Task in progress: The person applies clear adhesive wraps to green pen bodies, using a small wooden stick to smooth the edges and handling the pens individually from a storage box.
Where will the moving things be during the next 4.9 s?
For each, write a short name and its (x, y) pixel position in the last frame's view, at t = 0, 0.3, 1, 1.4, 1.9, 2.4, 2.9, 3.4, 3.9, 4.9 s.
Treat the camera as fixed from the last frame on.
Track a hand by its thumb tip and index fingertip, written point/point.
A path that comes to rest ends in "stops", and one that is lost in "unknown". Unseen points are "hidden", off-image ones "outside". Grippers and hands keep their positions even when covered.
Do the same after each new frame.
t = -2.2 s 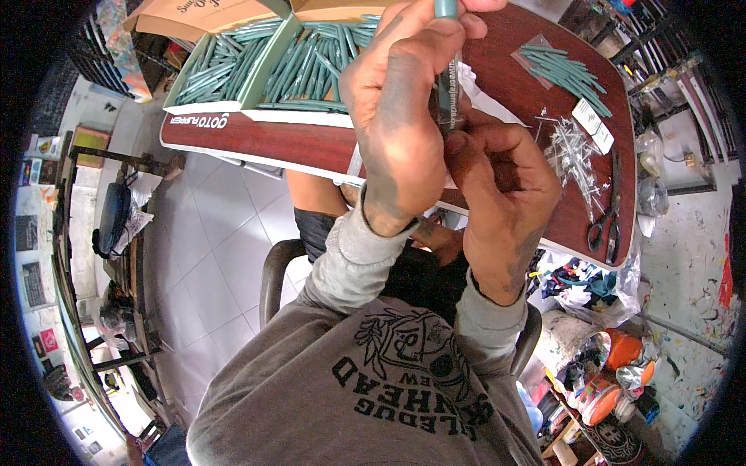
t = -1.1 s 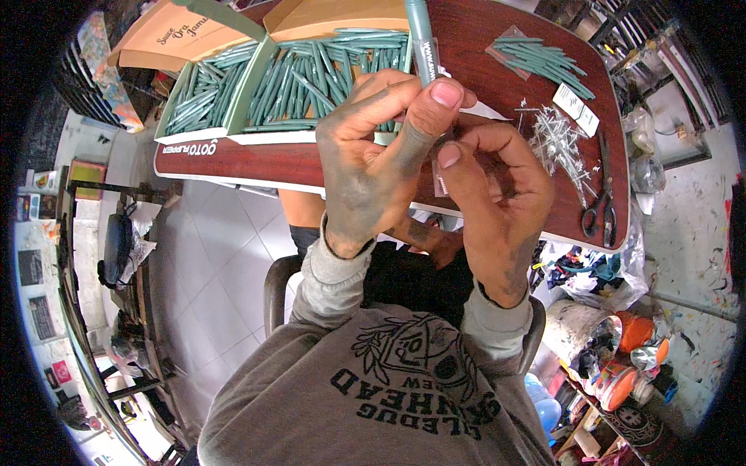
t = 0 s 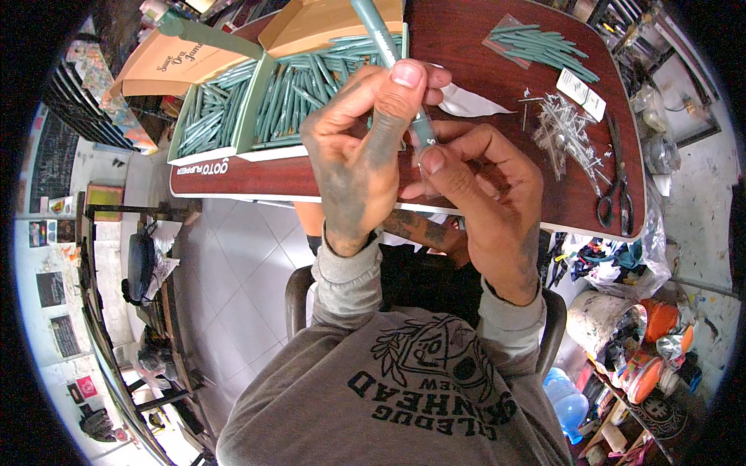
green pen with white lettering: (393, 63) (402, 61) (376, 77) (368, 74) (356, 72) (358, 70) (359, 68) (361, 71) (434, 89) (426, 79)
clear transfer film strip: (428, 167) (428, 167) (414, 162) (409, 156) (433, 189) (434, 187) (430, 186) (399, 153) (417, 177) (446, 220)
left hand: (412, 70)/(436, 75) (419, 67)/(439, 71) (399, 81)/(422, 91) (392, 76)/(419, 86) (379, 74)/(409, 76) (377, 71)/(412, 80) (377, 69)/(405, 73) (374, 66)/(402, 75) (446, 107)/(453, 124) (441, 107)/(459, 106)
right hand: (431, 156)/(433, 147) (427, 160)/(433, 149) (420, 177)/(425, 160) (425, 173)/(431, 160) (431, 170)/(435, 171) (433, 170)/(435, 173) (436, 168)/(435, 174) (423, 182)/(425, 150) (447, 187)/(459, 147) (456, 201)/(489, 151)

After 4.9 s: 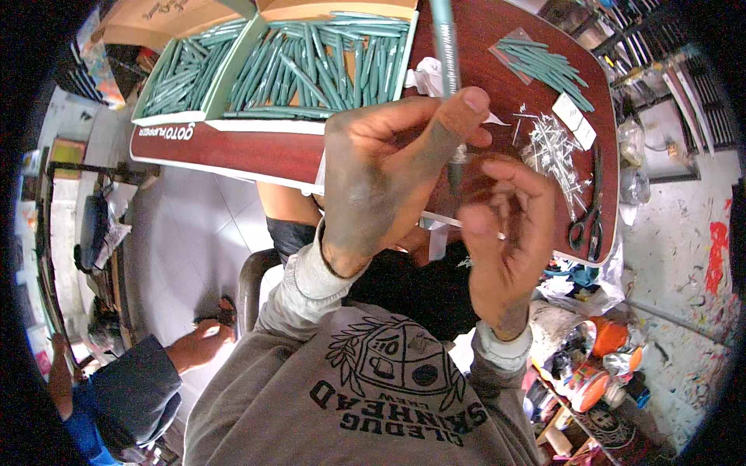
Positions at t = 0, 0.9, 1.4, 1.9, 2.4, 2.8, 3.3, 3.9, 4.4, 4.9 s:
green pen with white lettering: (450, 79) (453, 73) (435, 64) (437, 99) (452, 123) (450, 162) (479, 134) (481, 156) (510, 189) (515, 152)
clear transfer film strip: (441, 233) (451, 220) (482, 218) hidden hidden hidden hidden hidden (516, 169) (552, 113)
left hand: (461, 113)/(476, 115) (479, 100)/(479, 118) (468, 86)/(481, 104) (492, 159)/(488, 136) (494, 216)/(497, 142) (488, 203)/(496, 184) (478, 105)/(487, 122) (482, 75)/(478, 118) (449, 203)/(459, 197) (470, 195)/(475, 189)
right hand: (455, 215)/(494, 168) (449, 200)/(445, 181) (490, 206)/(486, 180) (493, 215)/(486, 205) (509, 231)/(493, 233) (512, 247)/(503, 226) (509, 217)/(484, 243) (479, 233)/(457, 235) (536, 183)/(532, 201) (564, 143)/(533, 148)

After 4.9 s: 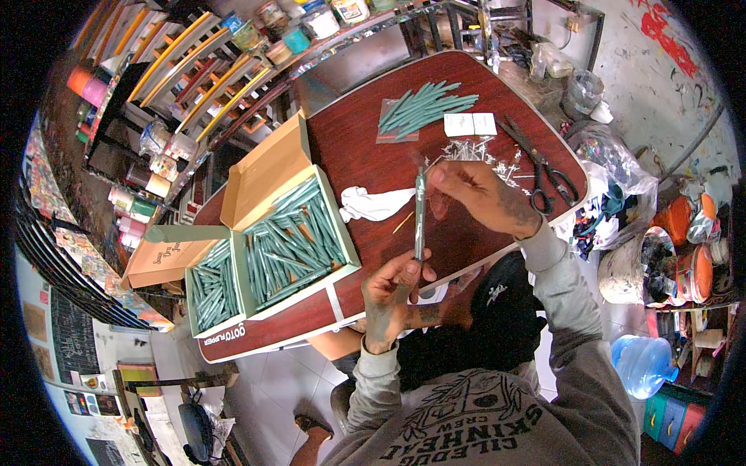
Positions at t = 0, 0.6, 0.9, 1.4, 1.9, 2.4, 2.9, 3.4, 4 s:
green pen with white lettering: (420, 213) (416, 205) (437, 218) (450, 227) (436, 223) (436, 228) (428, 218) (325, 251) (326, 301)
clear transfer film strip: (417, 163) (403, 170) (428, 154) (425, 171) (428, 161) (430, 151) (426, 143) (412, 167) (395, 196)
left hand: (416, 265)/(425, 254) (416, 269)/(430, 253) (433, 275)/(430, 256) (440, 286)/(428, 262) (433, 285)/(428, 265) (445, 288)/(443, 267) (449, 291)/(442, 252) (404, 283)/(350, 227) (398, 281)/(362, 251)
right hand: (434, 177)/(430, 196) (416, 245)/(419, 232) (440, 185)/(432, 196) (451, 202)/(435, 211) (440, 218)/(446, 184) (432, 214)/(424, 187) (428, 185)/(416, 170) (401, 285)/(406, 256) (394, 284)/(399, 266)

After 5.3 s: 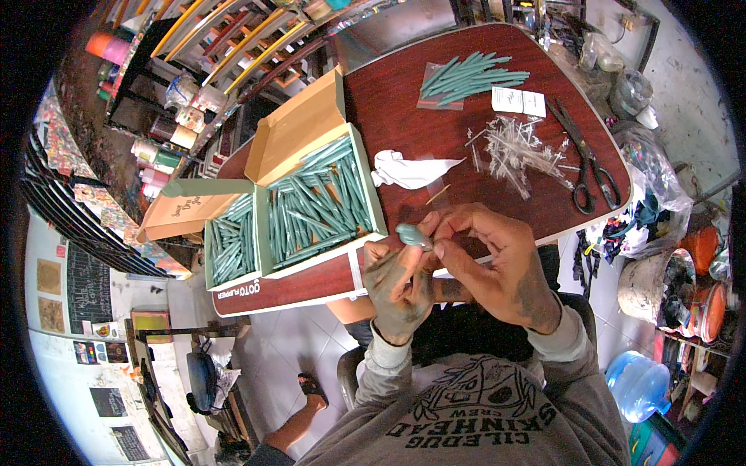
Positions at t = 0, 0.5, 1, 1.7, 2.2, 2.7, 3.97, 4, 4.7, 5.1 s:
green pen with white lettering: (413, 238) (400, 204) (426, 199) (417, 207) (425, 208) (416, 204) (286, 212) (285, 212) hidden hidden
clear transfer film strip: (437, 193) (429, 175) (427, 182) (426, 205) (410, 154) (422, 118) hidden hidden hidden hidden
left hand: (428, 251)/(424, 225) (440, 262)/(419, 220) (421, 275)/(417, 233) (424, 257)/(418, 241) (416, 262)/(409, 242) (404, 261)/(403, 244) (263, 259)/(283, 228) (262, 257)/(282, 226) (292, 228)/(286, 224) (258, 218)/(257, 203)
right hand: (442, 251)/(444, 238) (439, 247)/(438, 238) (438, 237)/(441, 230) (440, 197)/(442, 213) (446, 151)/(456, 165) (447, 104)/(455, 116) (674, 159)/(674, 178) (682, 168)/(682, 187) (687, 285)/(684, 281) (695, 308)/(691, 308)

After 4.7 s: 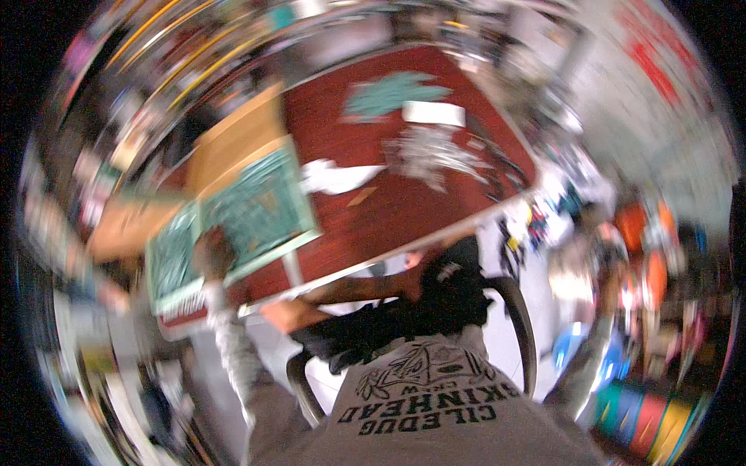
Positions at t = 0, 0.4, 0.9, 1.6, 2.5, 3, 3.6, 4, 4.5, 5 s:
plain green pen: hidden hidden hidden hidden hidden hidden hidden hidden (364, 104) (365, 158)
left hand: (230, 240)/(223, 236) (197, 230)/(196, 216) (229, 285)/(217, 270) (435, 185)/(430, 170) (423, 196)/(412, 183) (418, 194)/(413, 187) (541, 266)/(549, 251) (474, 184)/(475, 169) (388, 113)/(384, 108) (350, 180)/(340, 171)
right hand: (615, 261)/(612, 258) (631, 282)/(626, 282) (627, 267)/(628, 270) (536, 275)/(548, 252) (527, 226)/(525, 223) (640, 257)/(640, 257) (567, 243)/(548, 233) (636, 238)/(633, 242) (624, 250)/(636, 243) (438, 315)/(448, 284)

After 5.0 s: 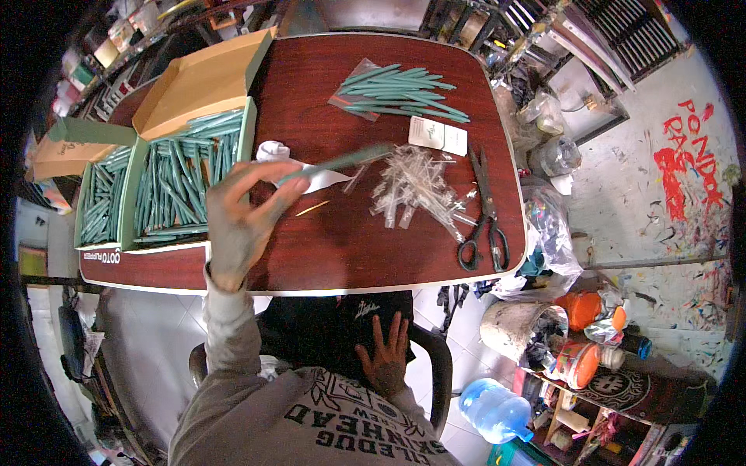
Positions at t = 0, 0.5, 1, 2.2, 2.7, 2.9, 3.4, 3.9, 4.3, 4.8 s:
small white box: (438, 136) (438, 136) (437, 131) (193, 153) stops
plain green pen: (330, 165) hidden hidden hidden (278, 328) (278, 338) (267, 331) (181, 395) (237, 395) (237, 269)
clear adhesive strip with white lettering: (358, 175) (358, 175) (358, 175) (358, 175) (358, 175) (358, 175) (358, 175) (358, 175) (345, 140) (271, 230)
left hand: (300, 188)/(292, 172) (284, 336)/(303, 353) (316, 343)/(329, 357) (285, 337)/(330, 340) (287, 345)/(270, 316) (259, 343)/(258, 326) (252, 311)/(258, 293) (250, 414)/(258, 396) outside (268, 267)/(257, 244)
right hand: (360, 346)/(380, 318) (441, 212)/(434, 204) (454, 152)/(451, 118) (303, 381)/(309, 373) (317, 346)/(322, 347) (314, 362)/(319, 355) (295, 367)/(298, 353) (341, 133)/(339, 121) (345, 132)/(339, 117) (269, 240)/(271, 220)

